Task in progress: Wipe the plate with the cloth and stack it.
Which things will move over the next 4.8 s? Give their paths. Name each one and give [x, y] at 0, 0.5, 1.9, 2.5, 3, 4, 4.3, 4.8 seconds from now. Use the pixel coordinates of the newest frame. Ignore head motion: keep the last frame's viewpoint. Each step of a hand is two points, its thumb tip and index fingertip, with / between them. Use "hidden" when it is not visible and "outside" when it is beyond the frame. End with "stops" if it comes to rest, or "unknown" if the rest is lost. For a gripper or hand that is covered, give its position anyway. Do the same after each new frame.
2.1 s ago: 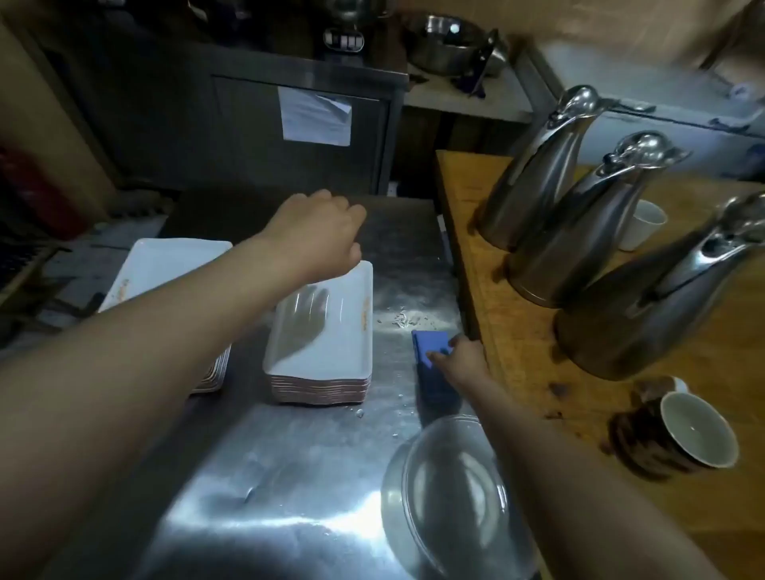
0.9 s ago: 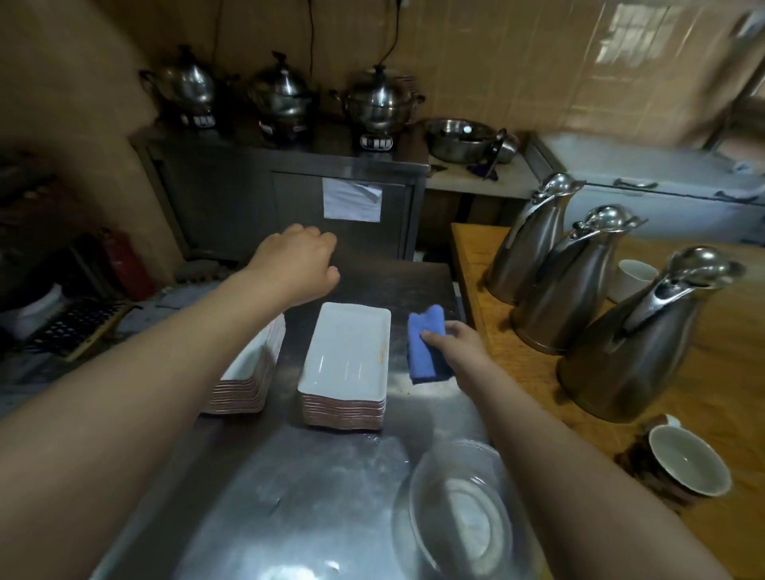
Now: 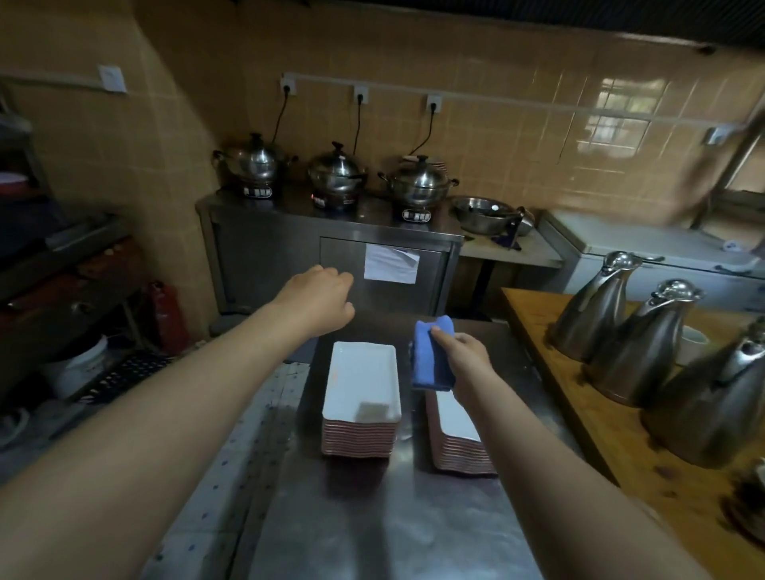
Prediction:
blue cloth: [433, 354] [397, 355] [405, 368] [327, 417] [352, 470] [373, 402] [366, 426] [377, 444]
white rectangular plate: [362, 381] [362, 381] [342, 385] [333, 414] [379, 445] [391, 470] [376, 463] [359, 453]
left hand: [350, 296]/[346, 282] [317, 322]/[314, 311] [309, 371]/[308, 385] [296, 387]/[301, 400] [319, 417]/[333, 425] [337, 431]/[360, 440] [326, 431]/[350, 437] [314, 419]/[336, 431]
right hand: [429, 328]/[435, 343] [396, 335]/[402, 340] [404, 350]/[408, 358] [325, 389]/[332, 389] [344, 451]/[355, 414] [375, 412]/[371, 375] [357, 438]/[365, 396] [378, 440]/[380, 397]

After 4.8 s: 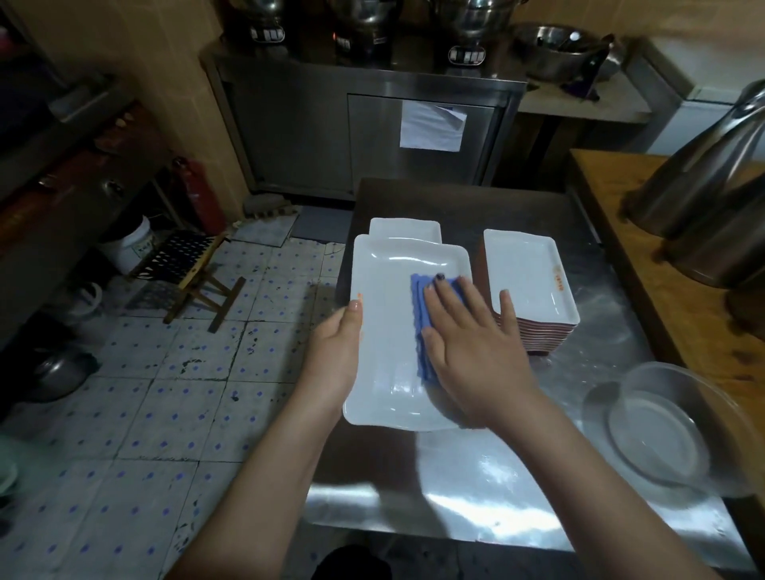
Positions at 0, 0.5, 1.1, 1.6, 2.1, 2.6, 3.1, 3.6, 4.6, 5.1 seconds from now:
blue cloth: [429, 323] [423, 309] [410, 345] [432, 343] [446, 333] [446, 346] [430, 377] [432, 387] [434, 280] [445, 272]
white rectangular plate: [409, 331] [416, 343] [391, 327] [397, 334] [404, 334] [387, 389] [382, 423] [382, 423] [388, 461] [388, 461]
white rectangular plate: [405, 230] [405, 230] [405, 230] [405, 230] [405, 230] [405, 230] [405, 230] [405, 230] [398, 240] [387, 221]
left hand: [357, 296]/[383, 309] [354, 303]/[381, 323] [331, 295]/[359, 316] [344, 302]/[370, 318] [357, 304]/[383, 320] [346, 373]/[358, 392] [353, 405]/[355, 415] [355, 413]/[340, 401] [381, 258]/[368, 259] [364, 232]/[364, 238]
right hand: [431, 319]/[433, 272] [422, 303]/[429, 263] [407, 335]/[405, 297] [423, 341]/[428, 299] [450, 322]/[445, 297] [446, 329]/[440, 321] [432, 360]/[434, 351] [433, 370]/[433, 368] [436, 262]/[437, 265] [448, 254]/[449, 256]

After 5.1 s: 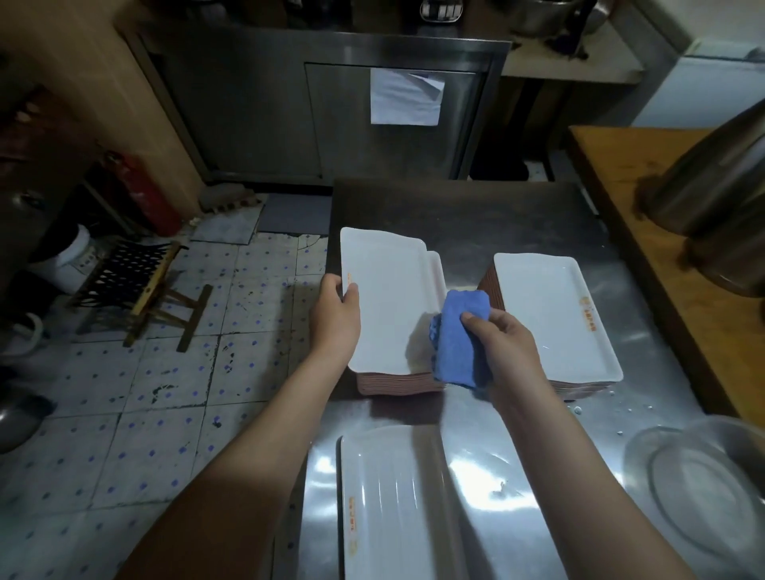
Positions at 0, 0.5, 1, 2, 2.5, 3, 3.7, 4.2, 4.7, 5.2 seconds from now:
blue cloth: [461, 338] [482, 386] [429, 470] [454, 399] [384, 444] [452, 371] [438, 418] [448, 407] [495, 453] [486, 488]
white rectangular plate: [387, 301] outside hidden outside outside [464, 574] [423, 508] [415, 511] [403, 558] [400, 532]
left hand: [349, 281]/[349, 288] [365, 335]/[371, 350] [379, 386]/[393, 402] [350, 381]/[365, 399] [351, 372]/[370, 387] [345, 376]/[362, 394] [335, 391]/[350, 415] [324, 411]/[340, 432] [329, 494]/[343, 510] [351, 510]/[354, 525]
right hand: [462, 313]/[465, 316] [471, 352]/[476, 336] [424, 461]/[421, 394] [464, 399]/[457, 330] [388, 461]/[377, 378] [456, 370]/[470, 306] [437, 417]/[444, 357] [447, 406]/[453, 358] [504, 419]/[511, 407] [486, 458]/[493, 445]

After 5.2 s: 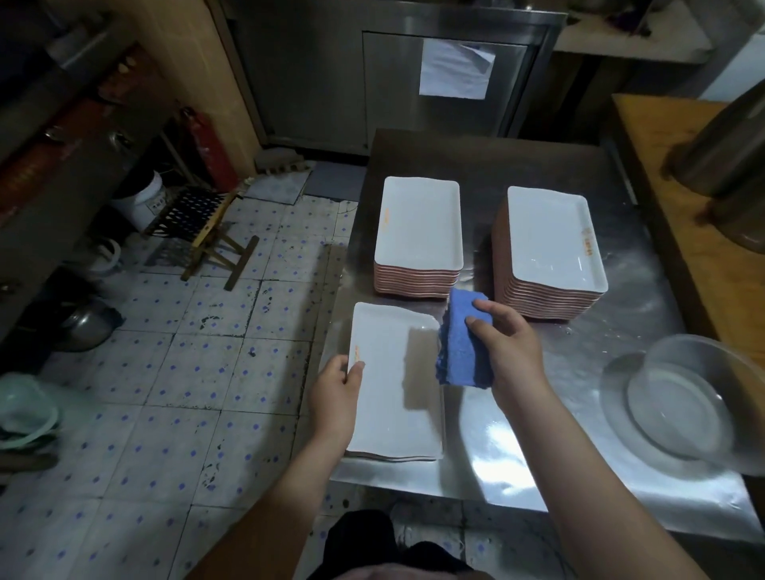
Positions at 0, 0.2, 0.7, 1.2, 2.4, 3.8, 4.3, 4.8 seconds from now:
blue cloth: [465, 338] [460, 341] [451, 305] [456, 253] [419, 237] [444, 234] [411, 258] [359, 253]
white rectangular plate: [394, 379] [394, 381] [399, 417] stops
white rectangular plate: [420, 222] [420, 222] [420, 222] [418, 220] [416, 234] [417, 249] [400, 232] [410, 229]
left hand: [357, 362]/[359, 371] [356, 361]/[355, 367] [359, 314]/[348, 311] [382, 218]/[380, 220] [382, 218]/[397, 230] [360, 222]/[386, 233] [349, 211]/[375, 220] [348, 210]/[377, 212]
right hand: [469, 318]/[475, 304] [463, 321]/[468, 307] [454, 286]/[458, 273] [459, 235]/[462, 224] [416, 214]/[427, 190] [450, 224]/[462, 184] [414, 258]/[427, 219] [358, 255]/[362, 207]

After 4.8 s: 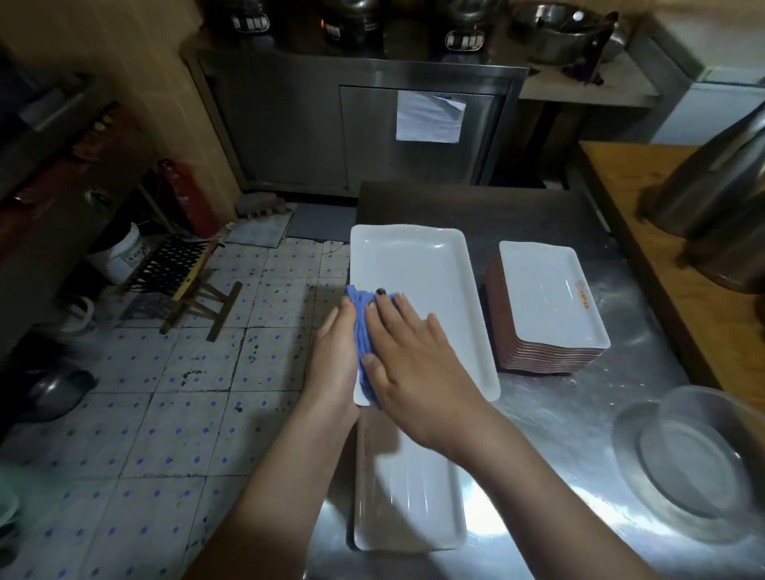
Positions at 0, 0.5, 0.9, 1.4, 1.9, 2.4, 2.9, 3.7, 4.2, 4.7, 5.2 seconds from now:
blue cloth: [367, 341] [453, 302] [440, 311] [435, 333] [444, 362] [472, 395] [476, 418] [465, 378] [460, 322] [477, 310] [408, 339]
white rectangular plate: [418, 313] [435, 330] [431, 334] [407, 333] [407, 364] [399, 439] [403, 465] [408, 475] stops
white rectangular plate: hidden hidden hidden hidden [417, 290] [417, 290] [417, 290] [417, 290] [414, 285] [394, 282] [421, 325]
left hand: [351, 293]/[382, 294] [377, 301]/[402, 311] [372, 308]/[397, 319] [346, 310]/[373, 323] [349, 345]/[377, 353] [340, 417]/[364, 426] [362, 452]/[367, 476] [364, 376]/[348, 370] [384, 289]/[373, 286] [355, 273]/[351, 275] [376, 307]/[399, 314]
right hand: [367, 344]/[366, 290] [457, 299]/[466, 259] [445, 302]/[446, 268] [434, 330]/[436, 293] [446, 355]/[454, 323] [483, 374]/[480, 361] [476, 401]/[486, 383] [467, 359]/[467, 352] [463, 303]/[464, 302] [479, 286]/[483, 285] [407, 311]/[415, 296]

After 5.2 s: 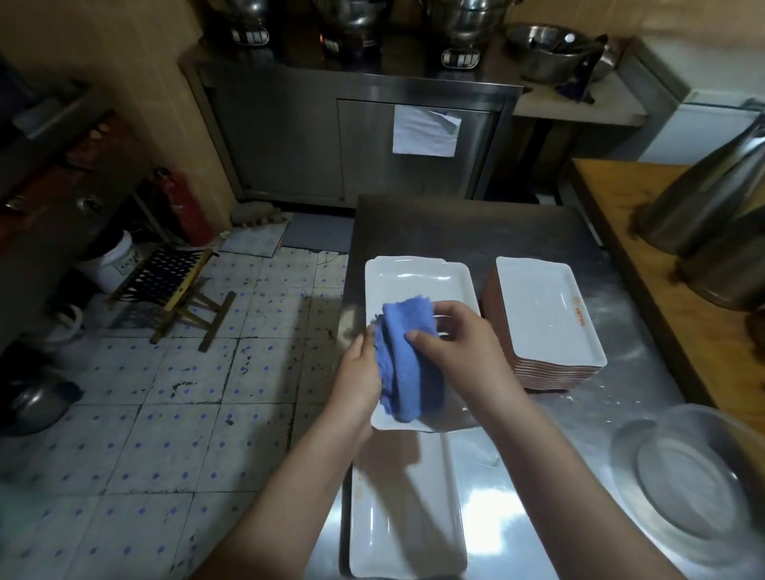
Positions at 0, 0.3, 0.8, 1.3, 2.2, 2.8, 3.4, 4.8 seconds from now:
blue cloth: [408, 359] [411, 369] [424, 314] [428, 326] [382, 314] [368, 374] [410, 367] [483, 403]
white rectangular plate: [421, 344] [422, 349] [425, 361] [412, 352] [431, 370] [410, 344] [392, 347] [433, 448]
left hand: [374, 324]/[398, 333] [371, 325]/[394, 331] [366, 330]/[392, 344] [353, 319]/[379, 338] [366, 324]/[393, 340] [340, 317]/[371, 332] [328, 311]/[357, 334] [358, 412]/[389, 426]
right hand: [407, 330]/[414, 315] [418, 345]/[425, 309] [428, 311]/[429, 270] [433, 322]/[441, 279] [385, 309]/[383, 265] [371, 383]/[367, 322] [414, 372]/[414, 318] [488, 374]/[485, 361]

